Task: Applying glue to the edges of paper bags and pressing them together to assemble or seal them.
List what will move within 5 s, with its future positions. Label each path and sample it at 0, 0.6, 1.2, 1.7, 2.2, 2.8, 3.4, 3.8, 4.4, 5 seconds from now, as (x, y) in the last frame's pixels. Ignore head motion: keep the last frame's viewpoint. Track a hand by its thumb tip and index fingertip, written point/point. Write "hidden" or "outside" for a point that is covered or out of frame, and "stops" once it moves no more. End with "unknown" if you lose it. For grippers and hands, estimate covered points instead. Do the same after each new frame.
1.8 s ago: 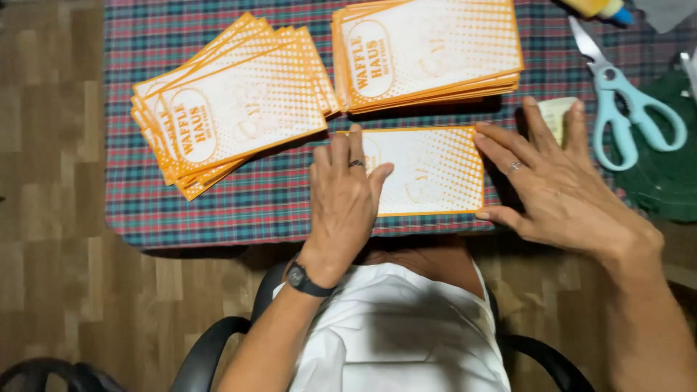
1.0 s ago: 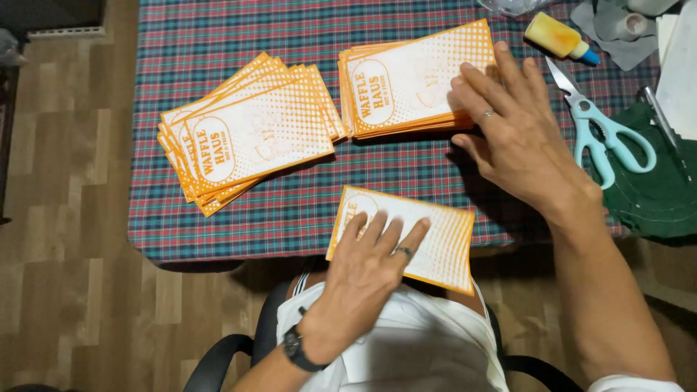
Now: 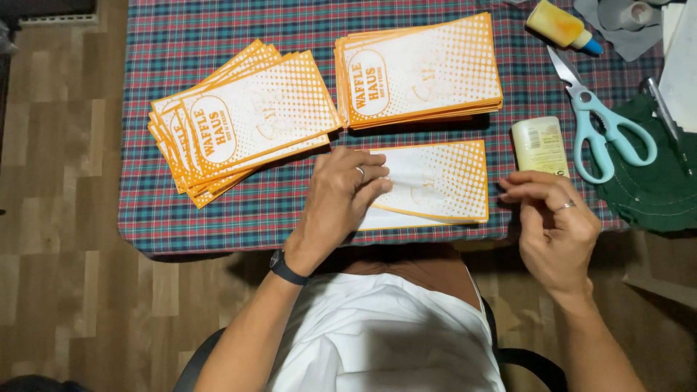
orange and white Waffle Haus paper bag: (419, 183) (426, 179) (420, 180) (418, 177) (417, 172) (414, 152) (413, 152) (411, 150) (411, 150) (418, 144)
glue bottle with red nozzle: (541, 152) (541, 152) (541, 152) (541, 152) (537, 161) (554, 173) (554, 168) (602, 199) (544, 211) (416, 217)
left hand: (390, 181)/(389, 174) (477, 234)/(483, 216) (472, 199)/(445, 207) (474, 236)/(457, 185) (470, 208)/(442, 185) (463, 238)/(452, 148) (466, 251)/(455, 143) (467, 233)/(454, 150) (431, 225)/(458, 166) (441, 164)/(458, 166)
right hand: (535, 195)/(512, 196) (511, 208)/(479, 189) (486, 222)/(488, 217) (486, 220)/(483, 201) (521, 173)/(557, 125) (531, 183)/(570, 163) (536, 174)/(573, 160) (588, 207)/(612, 189) (528, 218)/(562, 205) (389, 235)/(414, 207)

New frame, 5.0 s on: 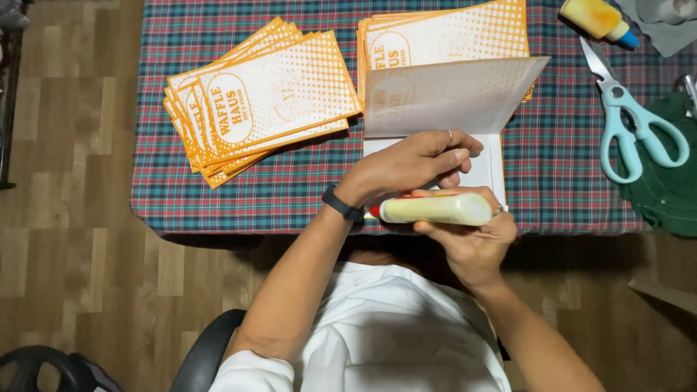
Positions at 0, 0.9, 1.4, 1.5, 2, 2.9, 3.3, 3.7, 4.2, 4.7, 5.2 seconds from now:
orange and white Waffle Haus paper bag: (438, 135) (450, 168) (434, 173) (433, 173) (433, 174) (435, 174) (432, 174) (432, 177) (431, 179) (322, 147) (277, 90)
orange and white Waffle Haus paper bag: (446, 37) (446, 37) (446, 37) (446, 37) (446, 37) (446, 37) (446, 37) (446, 37) (446, 37) (446, 111) (422, 183)
glue bottle with red nozzle: (436, 209) (591, 145) stops
left hand: (462, 156)/(478, 159) (434, 184)/(447, 180) (415, 208)/(426, 210) (416, 211)/(423, 211) (402, 214)/(412, 209) (386, 231)/(389, 211) (420, 216)/(383, 221) (441, 163)/(443, 134) (413, 172)/(381, 135) (254, 164)/(297, 111) (414, 196)/(406, 165)
right hand: (405, 226)/(432, 199) (610, 143)/(632, 120) (497, 226)/(493, 210) (497, 223)/(492, 209) (493, 222)/(493, 212) (495, 211)/(490, 184) (501, 215)/(485, 142) (497, 216)/(485, 143) (501, 190)/(503, 148) (502, 138)/(481, 120) (512, 201)/(500, 171)

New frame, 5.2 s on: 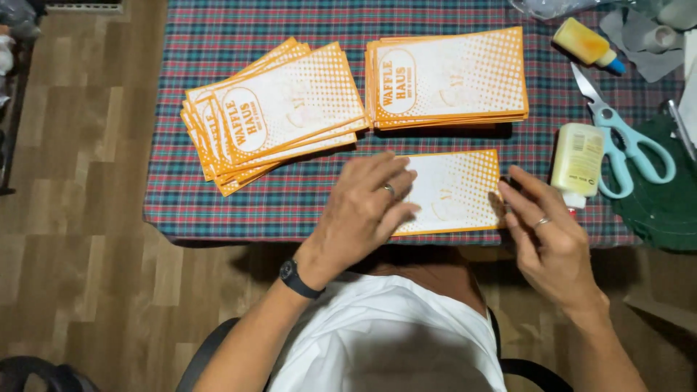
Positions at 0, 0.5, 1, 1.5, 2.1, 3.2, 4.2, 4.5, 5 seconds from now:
orange and white Waffle Haus paper bag: (431, 193) (445, 191) (442, 184) (438, 180) (433, 183) (435, 166) (431, 156) (432, 154) (436, 151)
glue bottle with red nozzle: (577, 163) (577, 163) (577, 163) (577, 163) (577, 163) (583, 177) (620, 216) (583, 220) (505, 228)
left hand: (420, 206)/(413, 177) (415, 179)/(413, 177) (453, 210)/(473, 194) (495, 204)/(471, 195) (490, 244)/(469, 193) (476, 248)/(467, 174) (480, 235)/(474, 165) (476, 233)/(474, 158) (465, 190)/(475, 173)
right hand: (513, 213)/(502, 184) (529, 218)/(493, 196) (542, 203)/(512, 184) (505, 235)/(508, 232) (504, 254)/(511, 207) (544, 185)/(592, 174) (593, 228)/(633, 205) (556, 230)/(602, 211) (481, 236)/(512, 217)

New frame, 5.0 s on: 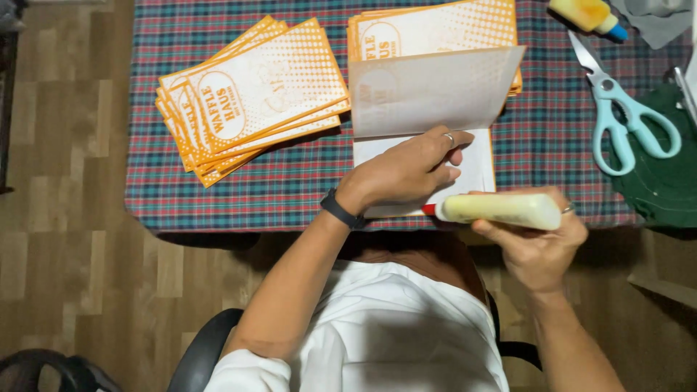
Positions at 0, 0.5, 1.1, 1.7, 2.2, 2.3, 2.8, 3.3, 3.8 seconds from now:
orange and white Waffle Haus paper bag: (426, 132) (423, 131) (437, 140) (435, 136) (437, 167) (434, 168) (428, 169) stops
glue bottle with red nozzle: (498, 210) (455, 197) (562, 142) stops
left hand: (456, 173)/(468, 154) (457, 145)/(461, 160) (427, 124)/(410, 23) (439, 105)/(413, 29) (423, 217)/(416, 203) (410, 216)/(409, 204) (385, 213)/(397, 208) (380, 213)/(387, 206) (378, 214)/(386, 207)
right hand: (474, 219)/(506, 198) (438, 215)/(468, 186) (574, 144)/(619, 110) (599, 134)/(603, 113) (546, 183)/(555, 178) (513, 209)/(516, 197) (497, 218)/(492, 205) (494, 217)/(494, 208) (489, 215)/(491, 208)

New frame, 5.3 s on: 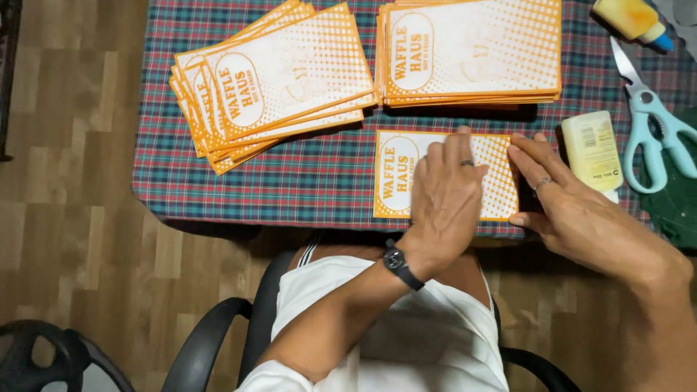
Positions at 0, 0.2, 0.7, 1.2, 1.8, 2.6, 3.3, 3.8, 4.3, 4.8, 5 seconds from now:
orange and white Waffle Haus paper bag: (446, 175) (449, 176) (450, 179) (437, 174) (300, 85) (258, 91) stops
orange and white Waffle Haus paper bag: (474, 48) (474, 48) (474, 48) (474, 48) (474, 48) (436, 161) (442, 172) (436, 170) (431, 148) (430, 166) (429, 166)
left hand: (488, 165)/(465, 127) (433, 177)/(383, 126) (403, 177)/(359, 120) (450, 248)/(442, 150) (264, 170)/(308, 68) (399, 175)/(393, 153) (424, 151)/(425, 142) (456, 174)/(458, 150) (480, 171)/(476, 133) (485, 225)/(494, 173) (487, 229)/(497, 164)
right hand: (525, 218)/(514, 148) (520, 222)/(515, 147) (519, 226)/(513, 148) (504, 226)/(498, 144) (528, 94)/(537, 46) (492, 209)/(473, 197) (502, 188)/(479, 185) (601, 159)/(627, 130) (505, 209)/(503, 203) (509, 218)/(500, 218) (503, 207)/(501, 198)

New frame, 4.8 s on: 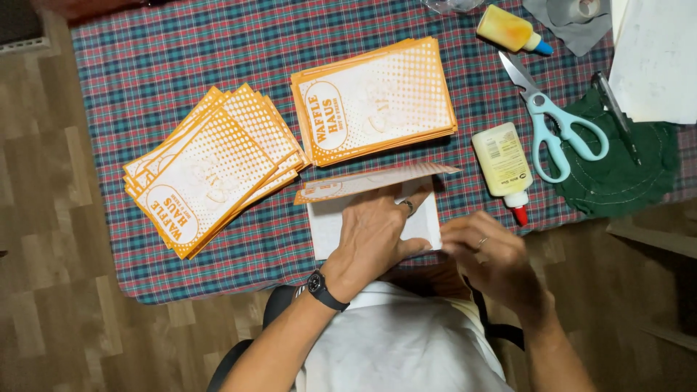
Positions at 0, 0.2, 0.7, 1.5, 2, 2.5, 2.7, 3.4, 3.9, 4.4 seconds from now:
orange and white Waffle Haus paper bag: (374, 201) (372, 202) (372, 195) (371, 192) (371, 193) (368, 191) (369, 188) (366, 181) (372, 173) (370, 199)
glue bottle with red nozzle: (502, 166) (502, 166) (500, 164) (490, 189) (492, 178) (519, 214) (512, 221) (456, 238) (365, 259) (507, 168)
left hand: (426, 249)/(424, 201) (428, 253)/(424, 194) (424, 232)/(407, 186) (419, 251)/(402, 174) (420, 270)/(400, 180) (420, 253)/(400, 176) (419, 246)/(401, 171) (386, 228)/(395, 176) (386, 197)/(402, 180) (402, 221)/(397, 215)
right hand: (438, 246)/(434, 244) (435, 233)/(433, 225) (486, 194)/(527, 150) (480, 201)/(500, 186) (484, 187)/(507, 171) (515, 227)/(534, 199) (506, 234)/(530, 211) (449, 251)/(478, 234) (349, 269)/(373, 244) (508, 163)/(511, 157)

